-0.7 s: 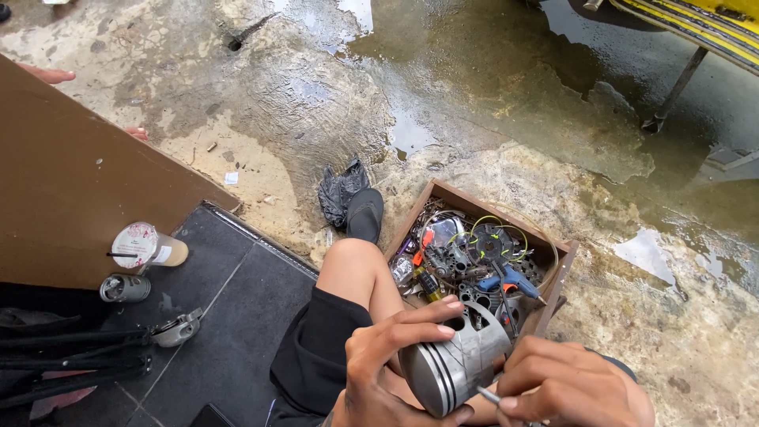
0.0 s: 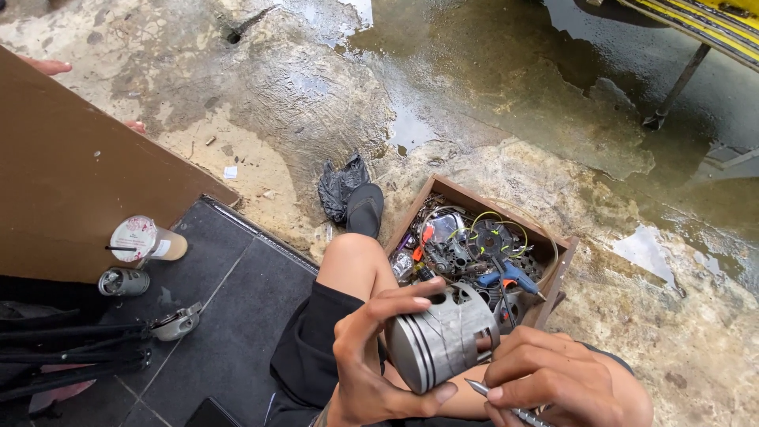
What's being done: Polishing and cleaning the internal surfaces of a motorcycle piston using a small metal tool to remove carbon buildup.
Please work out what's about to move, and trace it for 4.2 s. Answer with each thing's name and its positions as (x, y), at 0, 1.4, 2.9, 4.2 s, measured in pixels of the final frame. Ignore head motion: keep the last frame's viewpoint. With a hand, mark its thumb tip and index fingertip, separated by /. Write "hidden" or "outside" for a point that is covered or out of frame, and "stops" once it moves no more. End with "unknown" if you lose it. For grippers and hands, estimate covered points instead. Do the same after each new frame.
silver motorcycle piston: (441, 338) (442, 344) (446, 348) (418, 322)
left hand: (454, 381)/(428, 303) (461, 388)/(431, 320) (466, 396)/(437, 327) (432, 362)/(402, 294)
right hand: (482, 405)/(499, 399) (486, 393)/(509, 396) (491, 400)/(512, 399) (469, 368)/(486, 374)

